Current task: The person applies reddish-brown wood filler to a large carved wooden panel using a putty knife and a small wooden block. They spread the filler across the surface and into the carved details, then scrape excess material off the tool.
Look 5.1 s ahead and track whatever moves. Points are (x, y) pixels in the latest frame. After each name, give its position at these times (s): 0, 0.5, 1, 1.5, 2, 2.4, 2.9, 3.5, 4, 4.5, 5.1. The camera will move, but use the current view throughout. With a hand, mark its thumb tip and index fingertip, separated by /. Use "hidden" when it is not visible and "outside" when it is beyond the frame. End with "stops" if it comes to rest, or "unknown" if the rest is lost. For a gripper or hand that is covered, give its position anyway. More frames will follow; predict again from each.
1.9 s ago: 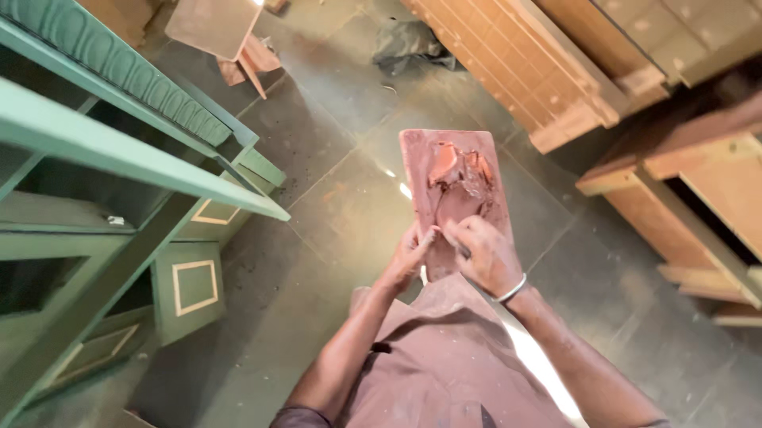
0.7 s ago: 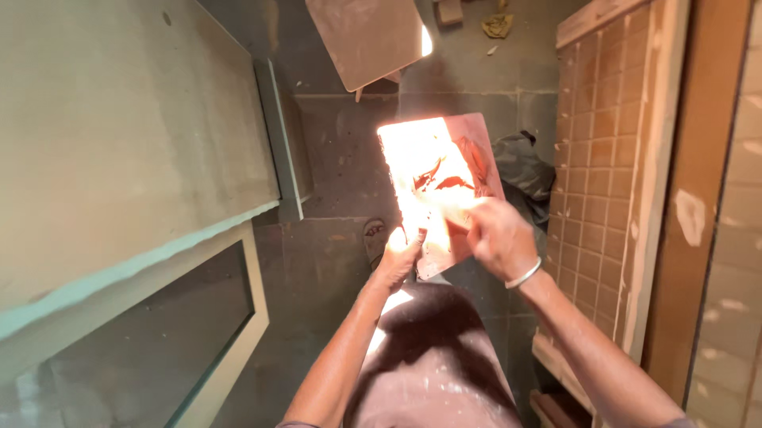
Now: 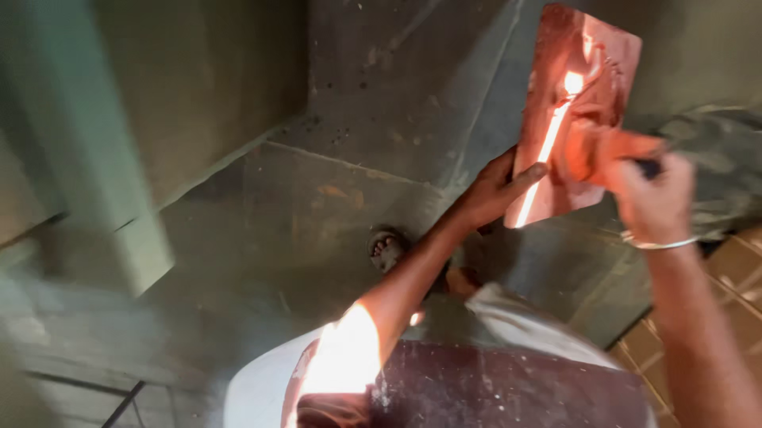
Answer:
square board with reddish-brown filler: (574, 117) (559, 75) (543, 86) (547, 85) (539, 88) stops
putty knife with dark handle: (610, 155) (574, 86) (534, 122) (529, 109) (512, 103) (499, 143) (491, 109) (318, 96) (328, 105) (329, 115) (320, 88)
left hand: (541, 167)/(542, 144) (526, 114)/(510, 127) (500, 106)/(483, 130) (489, 108)/(485, 123) (467, 121)/(468, 116) (476, 121)/(474, 116) (425, 112)/(418, 104) (304, 176)/(304, 168) (284, 160)/(278, 150) (238, 153)/(241, 142) (290, 154)/(274, 136)
right hand: (612, 163)/(604, 161) (580, 106)/(582, 84) (536, 136)/(537, 122) (531, 121)/(529, 111) (515, 115)/(516, 110) (516, 142)/(516, 137) (488, 113)/(486, 109) (320, 111)/(321, 99) (331, 108)/(331, 116) (327, 127)/(319, 121) (318, 98)/(312, 93)

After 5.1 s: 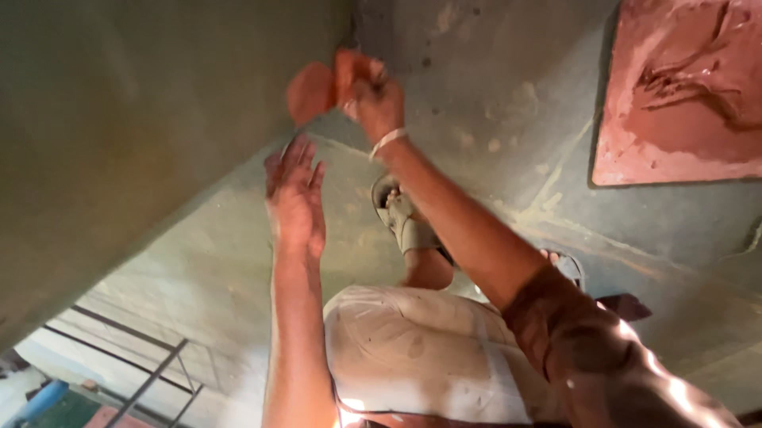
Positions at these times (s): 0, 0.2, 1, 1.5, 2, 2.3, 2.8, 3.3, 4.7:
putty knife with dark handle: (355, 74) (326, 126) (355, 79) (358, 88) (342, 122) (348, 81) (355, 63) (365, 98) (264, 175)
left hand: (303, 171)/(286, 142) (289, 167)/(267, 139) (284, 164)/(259, 139) (279, 164)/(260, 147) (278, 162)/(256, 145) (318, 164)/(308, 146) (319, 173)/(308, 152) (307, 175)/(285, 156) (223, 189)/(251, 164)
right hand: (351, 87)/(343, 80) (336, 142)/(326, 132) (359, 85)/(357, 90) (360, 107)/(348, 93) (348, 131)/(332, 112) (352, 125)/(346, 81) (370, 78)/(353, 52) (367, 113)/(361, 80) (279, 209)/(268, 169)

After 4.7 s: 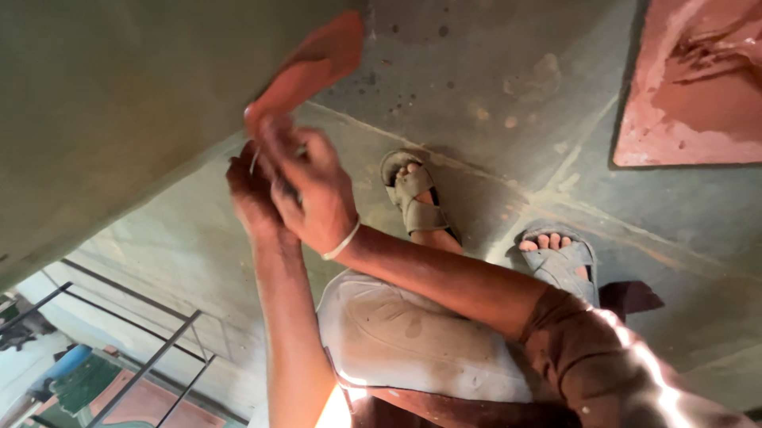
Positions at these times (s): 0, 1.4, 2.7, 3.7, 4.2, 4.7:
putty knife with dark handle: (274, 143) (305, 142) (296, 148) (116, 314) (146, 270) (107, 332)
left hand: (234, 157)/(263, 135) (205, 179)/(235, 144) (136, 229)/(189, 187) (143, 239)/(183, 179) (172, 225)/(191, 151) (128, 239)/(151, 168)
right hand: (288, 178)/(278, 136) (315, 169)/(299, 131) (280, 165)/(283, 148) (170, 308)/(70, 296) (177, 264)/(106, 238) (153, 310)/(52, 317)

